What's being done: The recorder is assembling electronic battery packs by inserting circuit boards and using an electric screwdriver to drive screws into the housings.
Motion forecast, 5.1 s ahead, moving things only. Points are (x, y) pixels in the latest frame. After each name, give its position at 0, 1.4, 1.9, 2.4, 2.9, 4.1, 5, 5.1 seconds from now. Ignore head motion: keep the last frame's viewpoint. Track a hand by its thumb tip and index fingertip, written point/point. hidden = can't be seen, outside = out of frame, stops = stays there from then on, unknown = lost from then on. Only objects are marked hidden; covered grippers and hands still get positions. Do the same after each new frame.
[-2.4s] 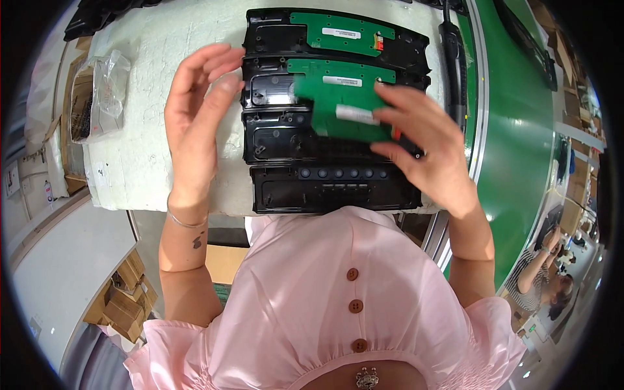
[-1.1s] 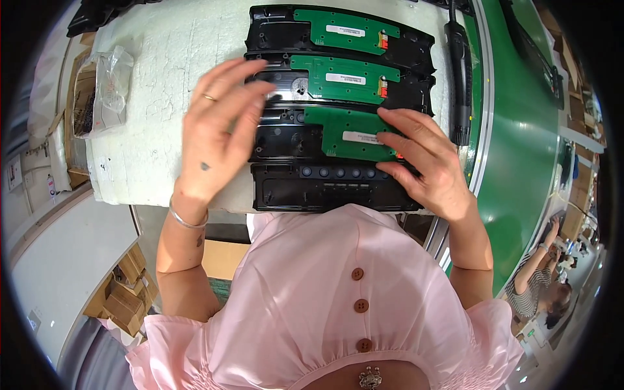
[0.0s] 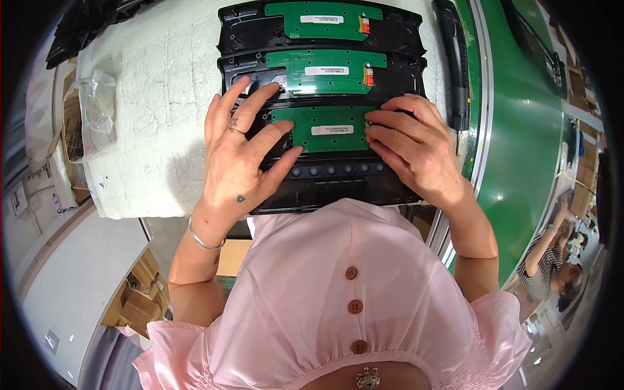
black electric screwdriver: (453, 60) (453, 60) (492, 55) (535, 65) (595, 239) hidden hidden hidden
handful of small black screws: hidden hidden hidden hidden hidden (337, 93) (303, 73) (298, 71)
left hand: (288, 151)/(286, 130) (71, 97)/(76, 107) (66, 110)/(64, 117) (101, 64)/(105, 45) (296, 21)/(325, 14) (343, 59)/(374, 66) (331, 58)/(346, 52) (328, 54)/(341, 47)
right hand: (384, 145)/(380, 131) (454, 49)/(474, 28) (470, 63)/(480, 34) (489, 55)/(508, 26) unknown

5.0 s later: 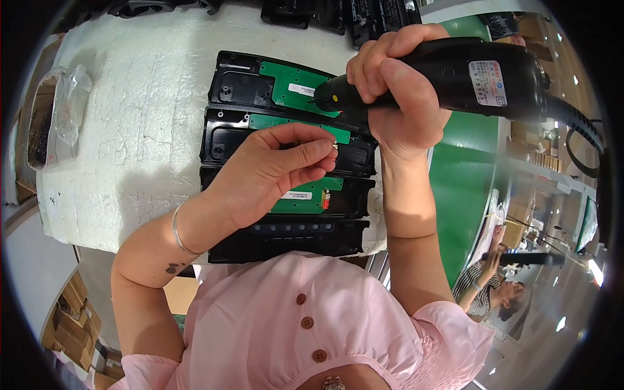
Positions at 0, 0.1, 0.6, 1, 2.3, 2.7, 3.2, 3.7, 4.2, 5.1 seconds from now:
black electric screwdriver: (429, 80) (429, 79) (478, 198) (462, 96) (472, 195) (443, 53) (435, 40) (476, 174) (424, 32) (484, 98)
handful of small black screws: (290, 147) (286, 144) (293, 157) (299, 161) (291, 156) (306, 167) (303, 164) (301, 160) (299, 157) (282, 137)
left hand: (319, 140)/(329, 135) (317, 136)/(327, 129) (301, 120)/(316, 122) (304, 125)/(331, 136) (289, 117)/(313, 126) (315, 138)/(336, 141) (317, 145)/(330, 136) (288, 114)/(307, 114) (306, 126)/(328, 125) (287, 102)/(304, 99)
right hand: (398, 67)/(399, 39) (391, 67)/(393, 44) (523, 271)/(561, 223) (472, 86)/(480, 52) (508, 284)/(545, 235) (441, 35)/(437, 18) (419, 20)/(414, 14) (531, 263)/(558, 211) (407, 21)/outside (488, 120)/(535, 62)

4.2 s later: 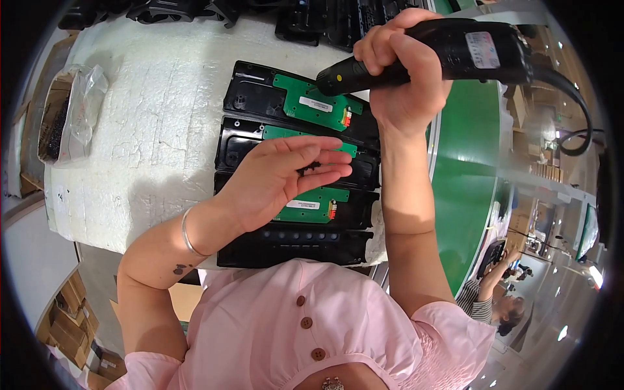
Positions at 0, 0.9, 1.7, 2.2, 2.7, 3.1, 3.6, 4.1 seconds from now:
black electric screwdriver: (424, 57) (468, 119) (417, 42) (395, 23) (477, 164) (474, 177) (415, 77) (400, 63)
handful of small black screws: (308, 169) (293, 149) (308, 170) (292, 165) (291, 156) (289, 160) hidden hidden
left hand: (315, 139)/(336, 139) (299, 117)/(314, 115) (316, 138)/(337, 144) (312, 128)/(327, 129) (302, 119)/(315, 122) (299, 119)/(318, 131) (321, 151)/(341, 152) (315, 141)/(329, 136)
right hand: (410, 44)/(398, 24) (478, 135)/(520, 80) (407, 22)/(396, 12) (379, 1)/outside (528, 230)/(568, 171) (526, 247)/(561, 190) (395, 72)/(387, 36) (361, 56)/(356, 37)

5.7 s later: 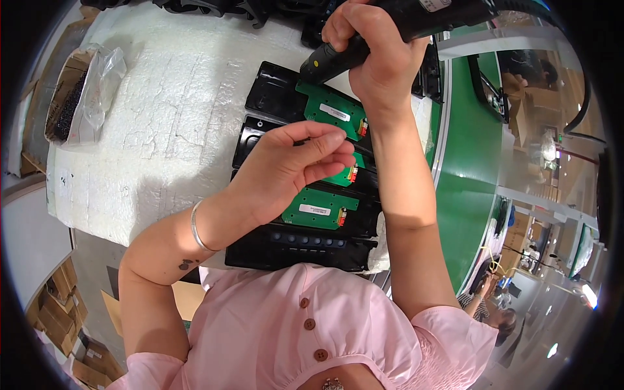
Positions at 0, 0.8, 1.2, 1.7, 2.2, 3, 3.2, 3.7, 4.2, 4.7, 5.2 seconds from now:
black electric screwdriver: (390, 29) (475, 149) (460, 132) (467, 145) (474, 241) (468, 118) (467, 112) (471, 250) (461, 197) (450, 179) (472, 240)
handful of small black screws: hidden (321, 174) (321, 170) (308, 164) hidden hidden hidden (323, 194) (331, 218) (326, 201) (323, 202)
left hand: (334, 137)/(344, 135) (331, 136)/(356, 158) (343, 166)/(357, 171) (338, 158)/(348, 157) (336, 161)/(350, 170) (344, 176)/(350, 183) (342, 171)/(348, 171) (334, 163)/(345, 171) (345, 186)/(362, 204) (356, 204)/(361, 208) (341, 176)/(349, 180)
right hand: outside (485, 153)/(504, 113) (451, 117)/(454, 101) (458, 134)/(472, 117) (500, 296)/(530, 266) (465, 103)/(465, 96) (459, 97)/(457, 93) (489, 310)/(523, 281) (463, 198)/(483, 169) (430, 172)/(439, 147) (499, 283)/(525, 260)

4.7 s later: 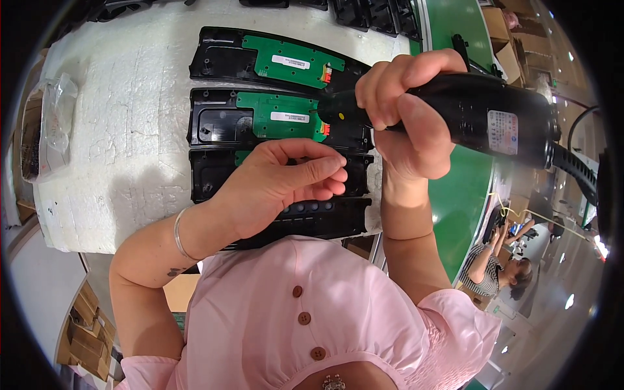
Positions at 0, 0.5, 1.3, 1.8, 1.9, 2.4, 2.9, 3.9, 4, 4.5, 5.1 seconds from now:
black electric screwdriver: (437, 107) (481, 187) (439, 95) (434, 74) (449, 94) (467, 227) (444, 148) (472, 231) (478, 222) (461, 110) (479, 215)
handful of small black screws: (295, 161) (292, 163) (309, 172) (304, 172) (303, 172) (298, 171) (315, 206) (313, 187) (326, 188) hidden hidden
left hand: (330, 158)/(339, 163) (306, 129)/(319, 132) (318, 142)/(336, 147) (318, 138)/(326, 136) (308, 129)/(319, 130) (302, 130)/(327, 144) (325, 182)/(343, 185) (318, 152)/(338, 158) (332, 154)/(354, 161) (331, 178)/(342, 185) (304, 155)/(321, 156)
right hand: (409, 102)/(413, 67) (523, 247)/(555, 213) (421, 76)/(435, 49) (408, 66)/(405, 40) (450, 93)/(459, 57) (496, 289)/(538, 256) (422, 134)/(437, 105) (498, 289)/(528, 260) (496, 260)/(529, 233) (451, 97)/(451, 74) (504, 256)/(541, 227)

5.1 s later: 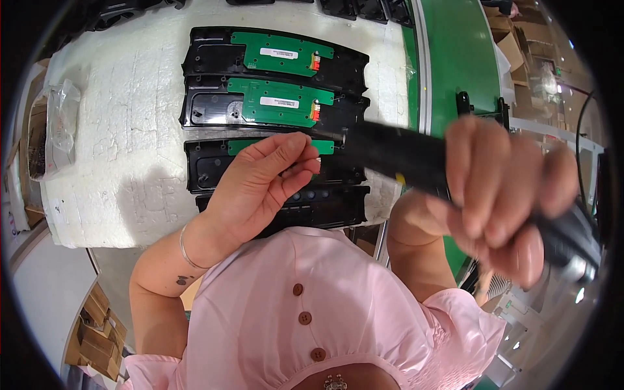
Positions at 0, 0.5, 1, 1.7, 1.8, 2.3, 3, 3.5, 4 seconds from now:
black electric screwdriver: (468, 180) (430, 153) (401, 91) (431, 200) (427, 202) (401, 158) (340, 65) (417, 190) (378, 43)
handful of small black screws: hidden (297, 183) hidden hidden hidden (259, 171) hidden hidden (269, 175)
left hand: (290, 140)/(308, 141) (288, 143)/(323, 149) (287, 165)/(301, 171) (256, 142)/(274, 137) (257, 144)/(277, 142) (252, 131)/(286, 141) (246, 149)/(265, 144) (239, 137)/(257, 131) (259, 140)/(292, 138)
right hand: (503, 227)/(544, 188) (445, 175)/(468, 101) (357, 90)/(356, 51) (500, 298)/(545, 236) (490, 311)/(544, 247) (455, 204)/(499, 118) (271, 84)/(271, 43) (499, 320)/(549, 248) (360, 37)/outside

